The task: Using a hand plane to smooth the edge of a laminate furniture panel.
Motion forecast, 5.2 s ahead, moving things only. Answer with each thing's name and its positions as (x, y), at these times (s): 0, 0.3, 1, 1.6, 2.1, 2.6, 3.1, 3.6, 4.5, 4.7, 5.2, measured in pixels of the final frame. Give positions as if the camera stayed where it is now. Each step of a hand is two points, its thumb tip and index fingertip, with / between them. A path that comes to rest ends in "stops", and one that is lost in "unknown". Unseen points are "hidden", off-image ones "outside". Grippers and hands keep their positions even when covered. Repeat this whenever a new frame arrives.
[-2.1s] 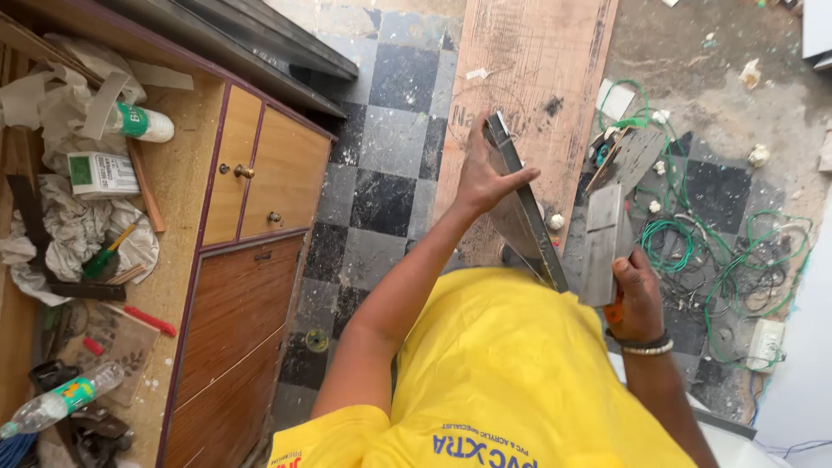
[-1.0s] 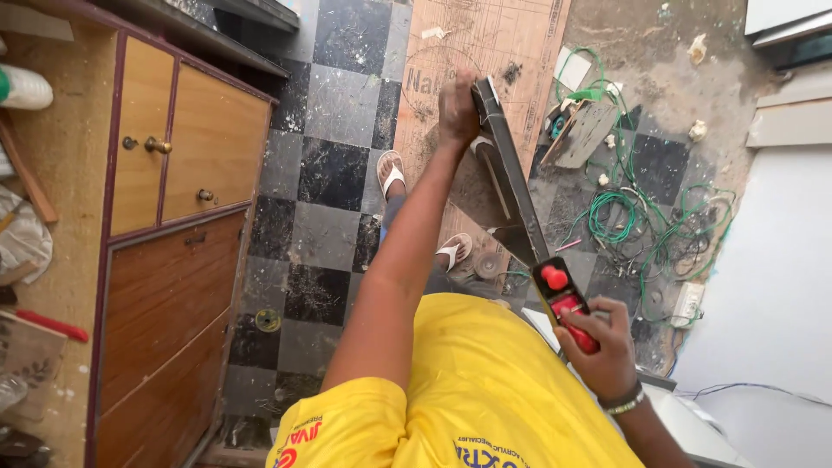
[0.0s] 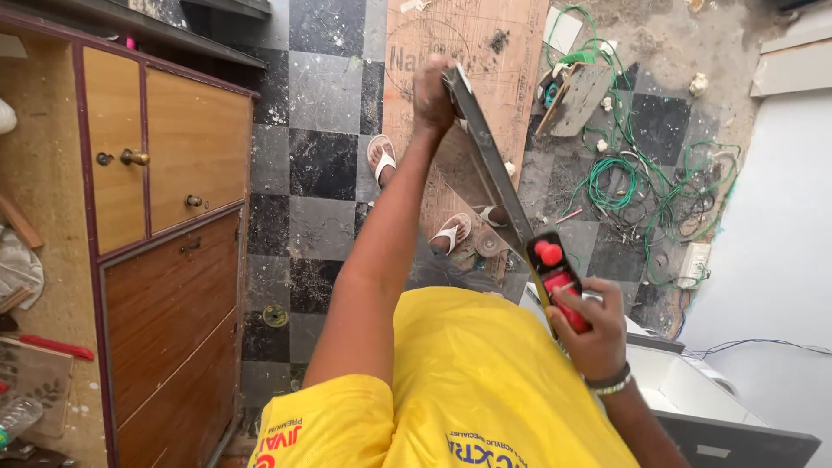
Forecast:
red and black hand plane: (559, 278) (541, 254) (564, 276) (515, 133) (505, 162) (575, 265) (462, 89) (562, 245) (550, 229) (442, 60) (574, 284)
dark glossy laminate panel: (487, 173) (487, 164) (497, 171) (499, 180) (487, 181) (512, 170) (509, 199) (498, 174) (500, 181) (505, 196) (493, 183)
left hand: (436, 59)/(456, 82) (450, 67)/(450, 62) (446, 58)/(456, 74) (468, 69)/(463, 59) (472, 68)/(465, 63) (463, 73)/(460, 64) (462, 79)/(459, 68) (456, 81)/(457, 81) (456, 89)/(458, 89) (471, 100)/(458, 82) (453, 90)/(446, 91)
right hand: (552, 312)/(562, 292) (533, 289)/(542, 269) (551, 307)/(563, 285) (511, 171)/(521, 150) (501, 196)/(513, 177) (566, 298)/(576, 278) (470, 138)/(475, 110) (560, 276)/(569, 256) (546, 262)/(553, 240) (444, 105)/(450, 80) (568, 314)/(576, 293)

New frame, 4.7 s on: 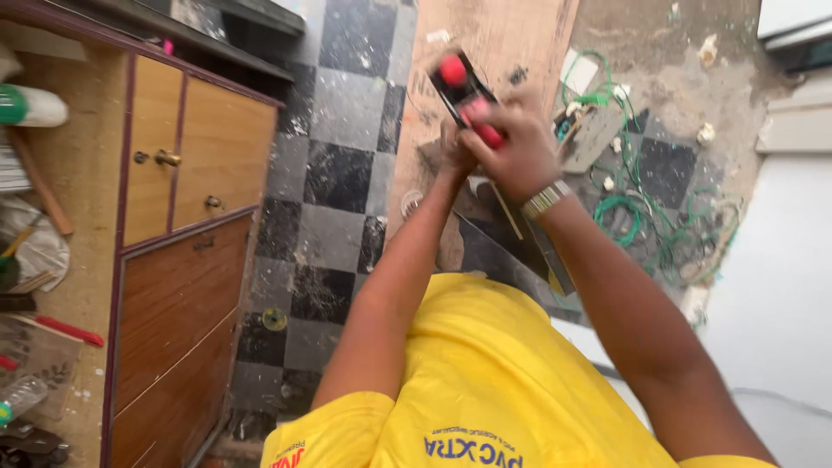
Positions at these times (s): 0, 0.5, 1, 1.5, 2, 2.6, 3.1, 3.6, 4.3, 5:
red and black hand plane: (468, 100) (575, 318) (462, 108) (550, 264) (504, 191) (445, 107) (577, 310) (436, 99) (474, 149) (548, 260)
dark glossy laminate panel: (514, 227) (503, 214) (513, 232) (499, 204) (489, 215) (496, 221) (504, 212) (503, 219) (501, 226) (494, 209)
left hand: (488, 134)/(478, 117) (473, 125)/(467, 125) (471, 119)/(465, 115) (476, 123)/(468, 117) (473, 125)/(466, 110) (460, 121)/(459, 114) (450, 116)/(467, 136) (455, 128)/(454, 116) (436, 114)/(457, 130) (464, 128)/(457, 120)
right hand: (466, 140)/(473, 117) (568, 347)/(577, 326) (462, 141)/(464, 121) (547, 294)/(553, 274) (502, 226)/(509, 206) (449, 146)/(450, 126) (570, 341)/(578, 320) (440, 138)/(443, 116) (475, 184)/(478, 161) (544, 295)/(550, 272)

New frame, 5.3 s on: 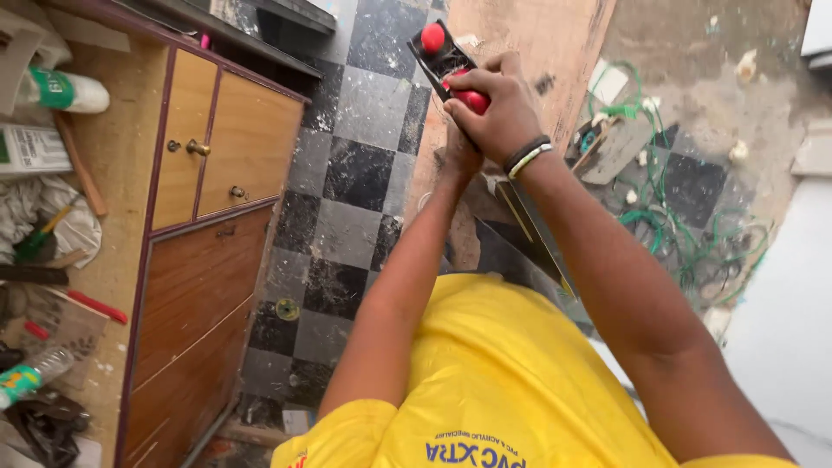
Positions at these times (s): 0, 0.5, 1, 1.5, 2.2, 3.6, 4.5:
red and black hand plane: (450, 70) (589, 281) (529, 201) (572, 268) (440, 100) (551, 236) (511, 148)
left hand: (493, 121)/(489, 99) (472, 121)/(485, 135) (467, 108)/(488, 123) (468, 117)/(482, 123) (456, 116)/(467, 103) (485, 124)/(479, 125) (470, 119)/(484, 140)
right hand: (453, 109)/(456, 83) (585, 314)/(592, 294) (528, 236)/(534, 218) (566, 302)/(576, 283) (442, 137)/(441, 113) (548, 268)/(555, 252) (509, 182)/(518, 166)

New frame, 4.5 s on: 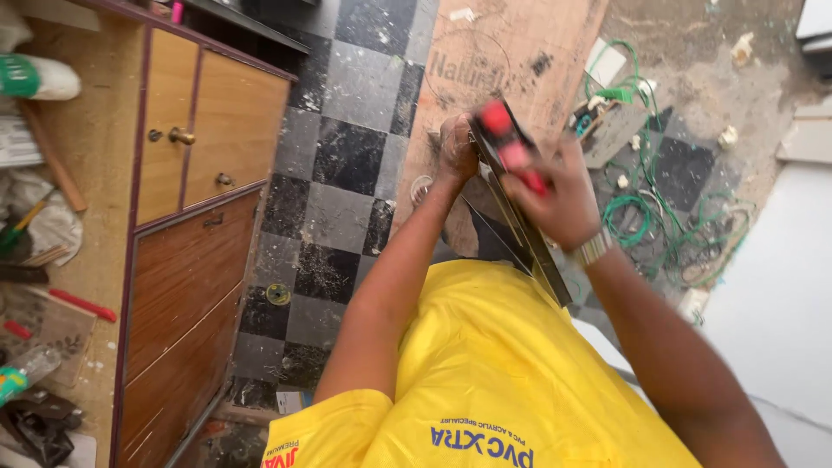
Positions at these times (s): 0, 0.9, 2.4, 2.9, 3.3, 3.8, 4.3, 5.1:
red and black hand plane: (511, 149) (488, 121) (528, 177) (566, 270) (492, 105) (579, 285) (506, 141) (507, 180)
dark glossy laminate panel: (512, 218) (518, 221) (516, 224) (516, 219) (522, 228) (519, 218) (511, 235) (502, 243)
left hand: (467, 116)/(482, 137) (486, 125)/(485, 119) (493, 130)/(487, 124) (469, 124)/(487, 147) (475, 132)/(480, 121) (486, 133)/(486, 128) (497, 130)/(488, 118) (461, 125)/(470, 116)
right hand: (508, 186)/(518, 169) (486, 163)/(490, 136) (524, 214)/(534, 199) (563, 310)/(568, 288) (488, 149)/(491, 123) (571, 318)/(576, 295) (501, 183)/(503, 162) (502, 222)/(505, 197)

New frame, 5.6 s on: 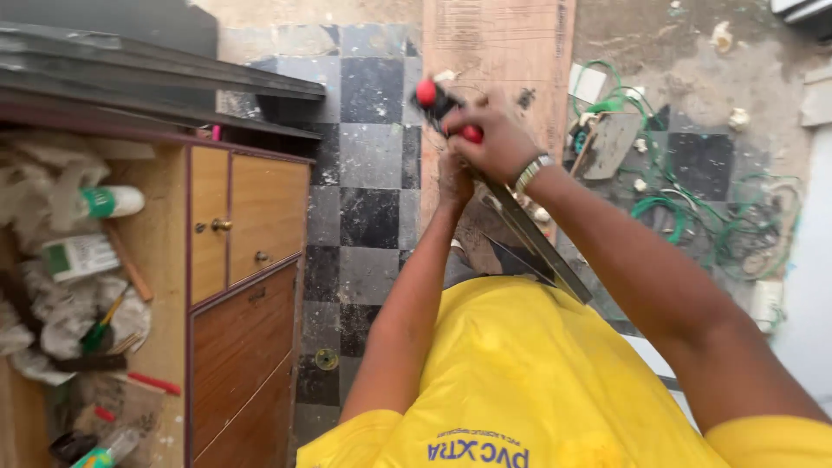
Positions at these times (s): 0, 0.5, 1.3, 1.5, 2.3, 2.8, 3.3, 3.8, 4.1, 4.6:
red and black hand plane: (446, 113) (611, 241) hidden hidden (596, 324) (598, 321) (618, 310) (613, 236) (631, 232) (596, 297)
dark glossy laminate panel: (517, 230) (518, 259) (517, 250) (513, 253) (511, 246) (503, 253) (508, 243) (520, 236) (515, 231) (501, 225)
left hand: (464, 152)/(474, 153) (441, 189)/(446, 176) (463, 170)/(460, 171) (461, 179)/(454, 174) (473, 177)/(453, 144) (459, 194)/(443, 174) (439, 177)/(441, 173) (451, 170)/(447, 173) (446, 174)/(451, 160) (424, 140)/(456, 162)
right hand: (460, 153)/(459, 136) (607, 254)/(615, 234) (597, 355)/(598, 347) unknown

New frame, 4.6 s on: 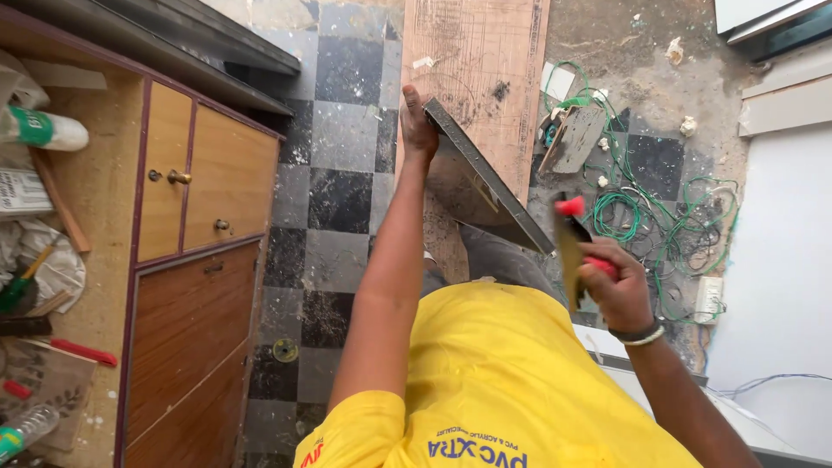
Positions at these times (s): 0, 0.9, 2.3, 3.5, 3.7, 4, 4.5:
red and black hand plane: (577, 251) (409, 66) (559, 257) (471, 150) (386, 41) (475, 34) (535, 241)
dark glossy laminate panel: (481, 185) (491, 204) (480, 181) (465, 179) (488, 188) (508, 206) (484, 182)
left hand: (405, 87)/(436, 118) (455, 109)/(444, 99) (429, 109)/(425, 103) (425, 99)/(420, 97) (442, 103)/(436, 100) (478, 122)/(474, 118) (443, 95)/(447, 105)
right hand: (590, 268)/(583, 252) (421, 112)/(420, 96) (555, 281)/(555, 259) (473, 176)/(476, 160) (392, 73)/(391, 57) (476, 63)/(475, 38) (536, 272)/(540, 251)

